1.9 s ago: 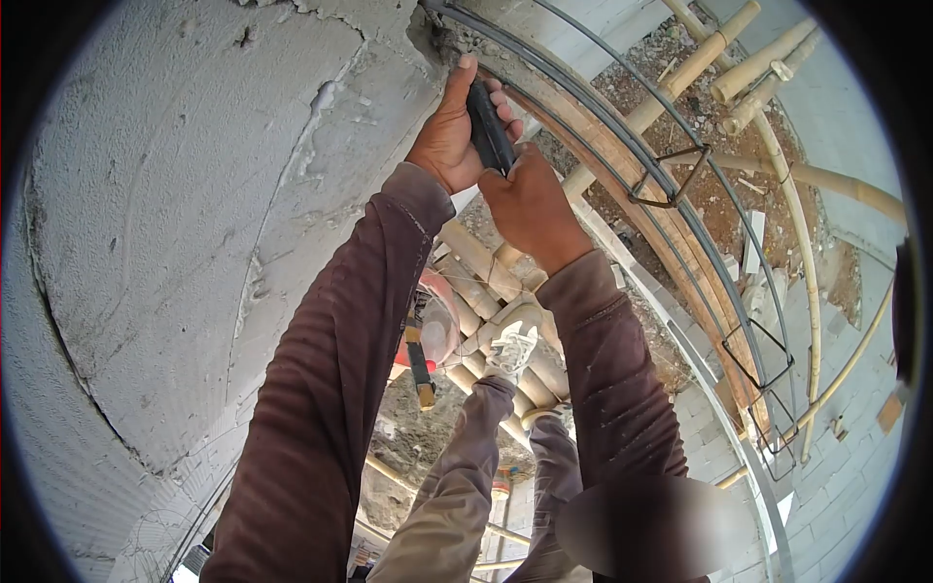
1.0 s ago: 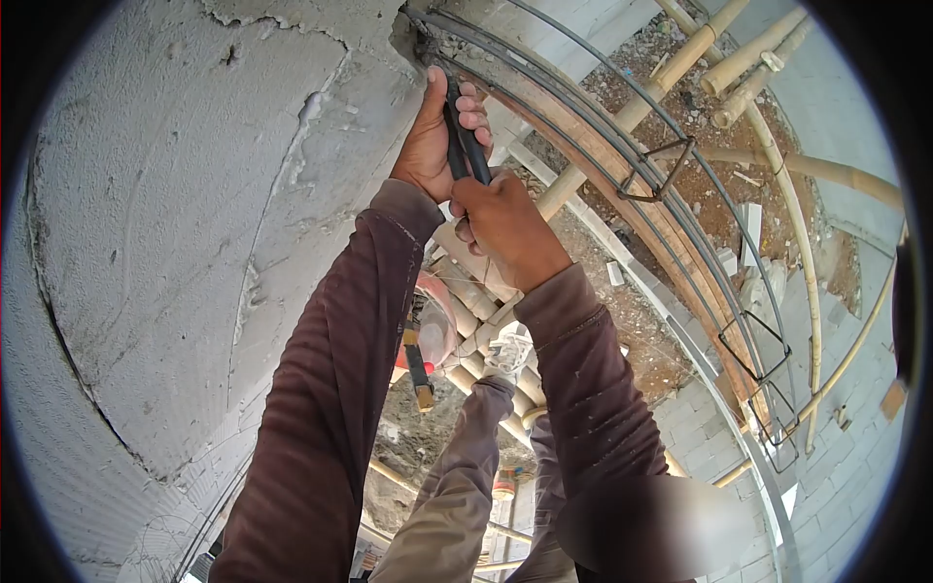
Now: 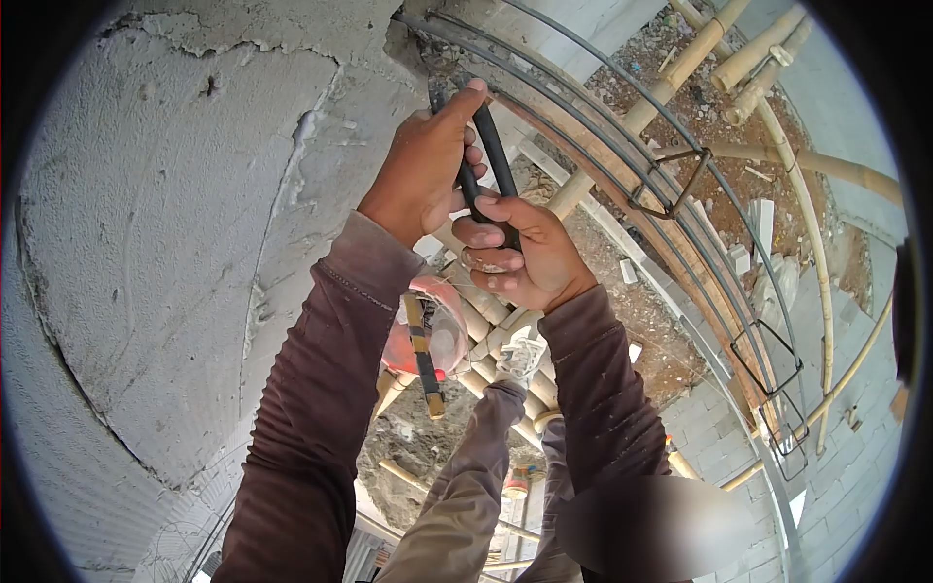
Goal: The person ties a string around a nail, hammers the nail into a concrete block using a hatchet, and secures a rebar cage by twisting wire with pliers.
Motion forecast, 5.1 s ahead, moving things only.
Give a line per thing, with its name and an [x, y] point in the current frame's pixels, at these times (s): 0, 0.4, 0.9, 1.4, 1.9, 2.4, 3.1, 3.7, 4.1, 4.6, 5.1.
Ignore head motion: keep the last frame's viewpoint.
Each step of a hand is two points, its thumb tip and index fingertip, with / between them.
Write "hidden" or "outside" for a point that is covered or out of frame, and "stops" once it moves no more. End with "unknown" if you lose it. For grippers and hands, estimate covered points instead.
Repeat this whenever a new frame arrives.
black-handled pliers: [475, 149] [461, 152] [470, 148] [504, 124] [492, 126] [488, 101] [457, 108] [457, 109] [453, 110] [454, 110] [529, 258]
left hand: [473, 86]/[471, 128] [457, 98]/[461, 140] [438, 102]/[461, 125] [466, 56]/[488, 78] [531, 102]/[511, 107] [530, 75]/[521, 89] [520, 140]/[473, 114] [518, 148]/[464, 143] [510, 148]/[465, 137] [500, 158]/[472, 144] [503, 201]/[503, 180]
right hand: [477, 205]/[476, 213] [455, 212]/[447, 226] [504, 212]/[490, 197] [527, 154]/[515, 154] [506, 184]/[512, 195] [512, 165]/[516, 142] [472, 173]/[474, 163] [463, 190]/[472, 193] [462, 181]/[462, 172] [459, 190]/[457, 184] [512, 329]/[510, 312]

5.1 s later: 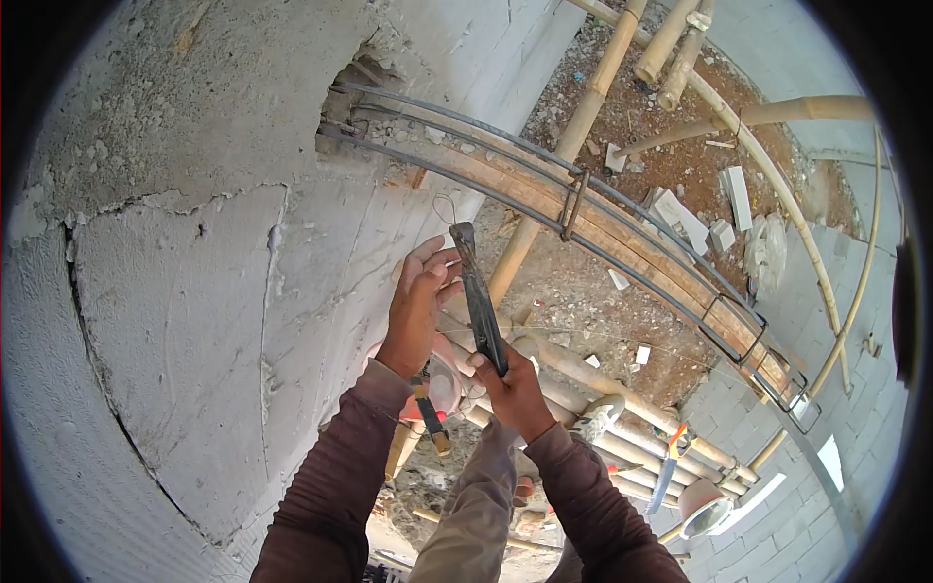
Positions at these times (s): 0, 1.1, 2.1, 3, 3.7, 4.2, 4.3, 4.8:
black-handled pliers: [480, 299] [610, 356] hidden [436, 208] [417, 206] [417, 200] [413, 192] [459, 277]
steel rebar cage: [609, 226] [719, 296] [702, 351] [658, 321] [652, 314] [649, 335] [646, 340] [651, 345]
left hand: [437, 261]/[440, 240] [517, 191]/[507, 180] [531, 227]/[568, 240] [560, 211]/[566, 205] [566, 212]/[570, 188] [567, 228]/[564, 204] [573, 240]/[570, 217] [569, 232]/[580, 233]
right hand: [477, 362]/[475, 348] [613, 392]/[614, 363] unknown

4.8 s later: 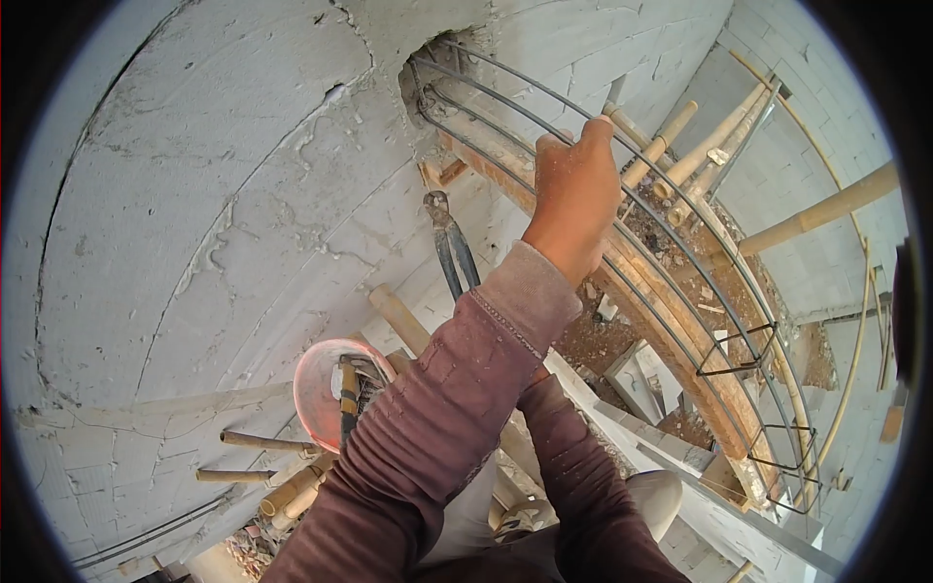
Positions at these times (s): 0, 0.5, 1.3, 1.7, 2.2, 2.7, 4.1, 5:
black-handled pliers: [455, 255] [542, 386] [588, 388] [707, 520] [752, 564] [778, 565] [784, 557] [763, 570]
steel rebar cage: [674, 262] [685, 278] [710, 358] [700, 355] [704, 350] [714, 357] [718, 363] [722, 360]
left hand: [595, 119]/[602, 148] [563, 125]/[580, 142] [554, 113]/[561, 133] [549, 116]/[555, 119] [547, 115]/[545, 116] [551, 119]/[549, 119] [539, 115]/[542, 118] [548, 117]/[553, 120]
right hand: [468, 320]/[465, 317] [549, 418]/[538, 421] [588, 432]/[572, 432] [676, 562]/[684, 545] outside [770, 582]/outside [789, 571]/[786, 574] outside

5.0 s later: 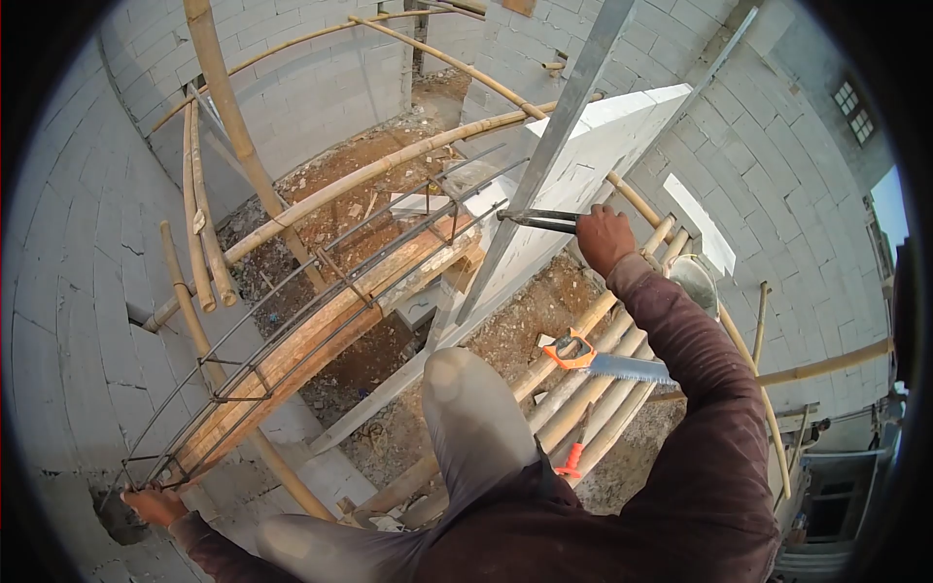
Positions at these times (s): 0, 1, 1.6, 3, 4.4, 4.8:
black-handled pliers: [554, 222] [539, 196] [538, 197] [532, 262] [556, 204] [546, 197]
left hand: [126, 491]/[128, 477] [125, 490]/[128, 478] [127, 490]/[128, 478] [123, 490]/[127, 478] [191, 359]/[189, 389] [190, 357]/[190, 387]
right hand: [583, 230]/[589, 233] [565, 200]/[570, 199] [563, 198]/[568, 197] [541, 281]/[535, 285] [572, 211]/[576, 213] [562, 204]/[565, 202]

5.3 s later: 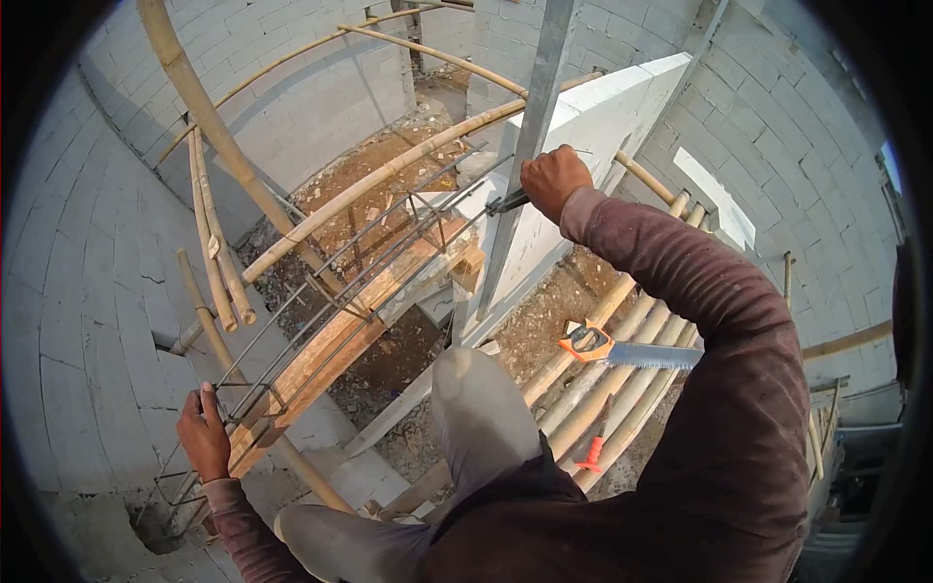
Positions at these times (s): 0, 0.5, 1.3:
black-handled pliers: [522, 195] [535, 225] [479, 274]
steel rebar cage: [309, 324] [308, 321] [326, 315]
right hand: [540, 181]/[548, 184] [550, 243]/[574, 246] [488, 308]/[495, 316]

